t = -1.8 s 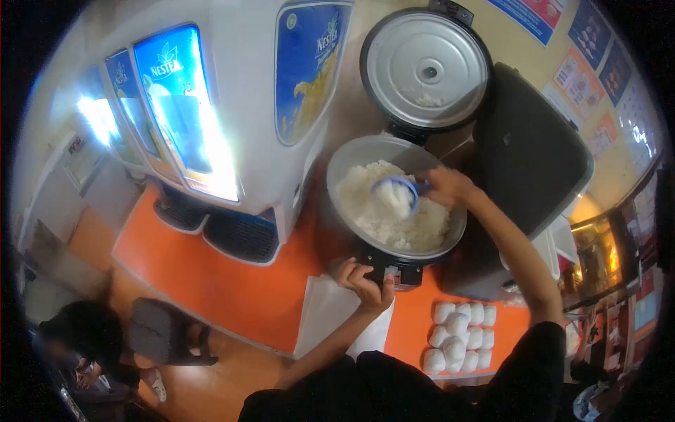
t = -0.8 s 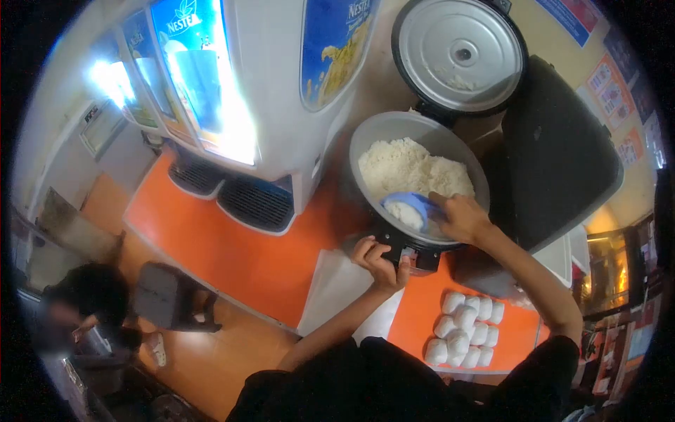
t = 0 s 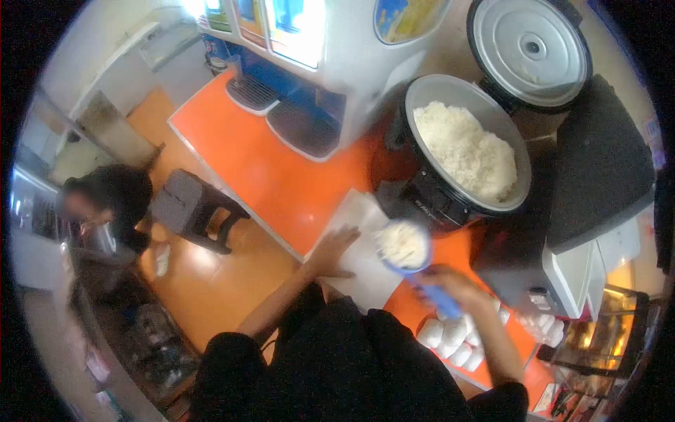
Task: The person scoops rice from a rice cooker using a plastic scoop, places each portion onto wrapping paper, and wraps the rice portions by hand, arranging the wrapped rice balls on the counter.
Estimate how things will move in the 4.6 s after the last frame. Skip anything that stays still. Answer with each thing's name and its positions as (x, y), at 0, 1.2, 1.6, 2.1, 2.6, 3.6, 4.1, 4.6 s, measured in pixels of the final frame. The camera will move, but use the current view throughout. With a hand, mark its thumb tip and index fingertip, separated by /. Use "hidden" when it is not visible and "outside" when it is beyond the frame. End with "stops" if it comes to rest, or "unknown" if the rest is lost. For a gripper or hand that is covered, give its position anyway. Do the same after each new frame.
blue plastic rice scoop: (415, 266) (363, 256) (398, 261) (422, 281) stops
white wrapping paper sheet: (361, 251) (361, 251) (361, 251) (364, 259) (361, 266) (353, 250) (364, 253) (367, 251)
portion of white rice: (402, 244) hidden (367, 245) stops
left hand: (353, 277)/(359, 232) (359, 276)/(348, 223) (353, 279)/(345, 233) (347, 281)/(343, 275) (339, 279)/(344, 270) (324, 273)/(330, 270) (327, 276)/(334, 269) (327, 266)/(335, 266)
right hand: (416, 278)/(413, 282) (361, 244)/(374, 235) (404, 257)/(415, 252) (371, 286)/(387, 272) (380, 290)/(377, 278) (366, 254)/(366, 243) (401, 251)/(403, 251) (362, 275)/(366, 272)

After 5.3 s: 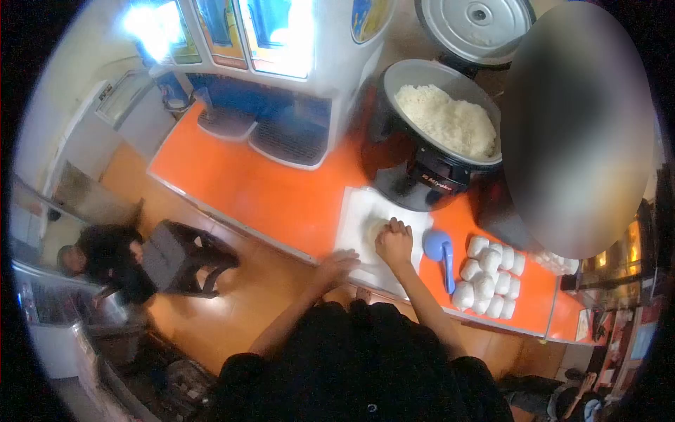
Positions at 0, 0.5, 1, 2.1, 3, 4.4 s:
white wrapping paper sheet: (380, 238) (381, 242) (381, 244) (381, 237) (373, 245) (367, 242)
left hand: (349, 266)/(358, 262) (349, 267)/(357, 262) (349, 268)/(358, 262) (351, 275)/(355, 265) (347, 268)/(349, 264) (338, 264)/(339, 263)
right hand: (381, 236)/(386, 233) (398, 233)/(395, 230) (400, 234)/(396, 231) (303, 257)/(292, 251) (400, 253)/(406, 245) (377, 269)/(377, 248)

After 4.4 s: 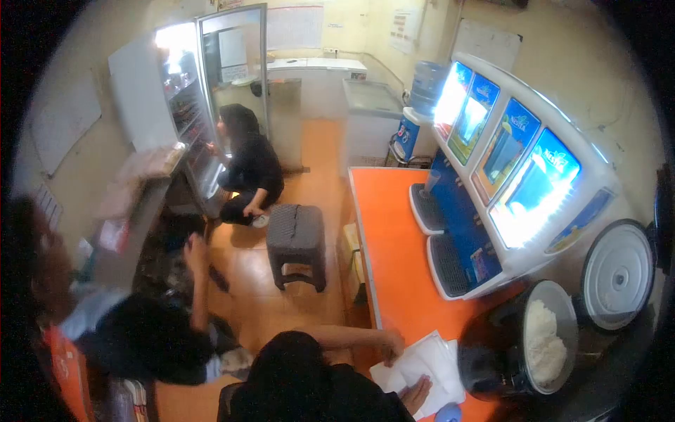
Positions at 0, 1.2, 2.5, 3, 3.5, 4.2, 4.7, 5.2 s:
white wrapping paper sheet: (422, 369) (432, 374) (438, 370) (423, 378) (433, 387) outside outside outside
left hand: (393, 362)/(393, 362) (427, 384)/(433, 386) (427, 359)/(432, 358) (409, 373)/(421, 363) (442, 381)/(438, 377) (461, 419)/(458, 421) (431, 395)/(445, 384) unknown
right hand: (407, 390)/(424, 378) (414, 389)/(425, 379) (436, 386)/(447, 372) (424, 393)/(432, 387) (424, 399)/(445, 387) outside outside outside

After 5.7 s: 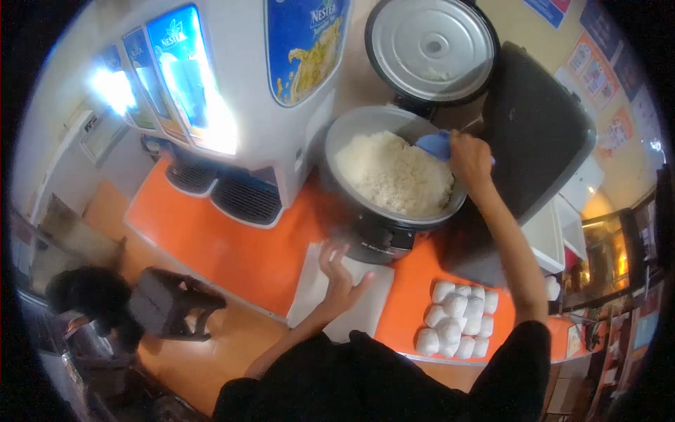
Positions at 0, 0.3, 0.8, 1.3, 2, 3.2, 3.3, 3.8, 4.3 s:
blue plastic rice scoop: (439, 146) (432, 155) (426, 190) (408, 194) (386, 147) (394, 189) (413, 179) (370, 297) (344, 296)
portion of white rice: hidden hidden hidden (397, 203) hidden (382, 194) (401, 181) (353, 293) hidden
left hand: (369, 273)/(344, 245) (392, 241)/(364, 215) (389, 240)/(364, 217) (389, 241)/(368, 220) (389, 242)/(369, 226) (390, 240)/(371, 225) (390, 244)/(367, 226) (343, 316)/(326, 273) (341, 318)/(321, 274)
right hand: (458, 149)/(457, 140) (451, 150)/(450, 149) (445, 195)/(446, 184) (420, 196)/(429, 188) (405, 150)/(408, 139) (412, 193)/(417, 188) (433, 181)/(433, 177) (375, 307)/(378, 311) (362, 308)/(350, 285)

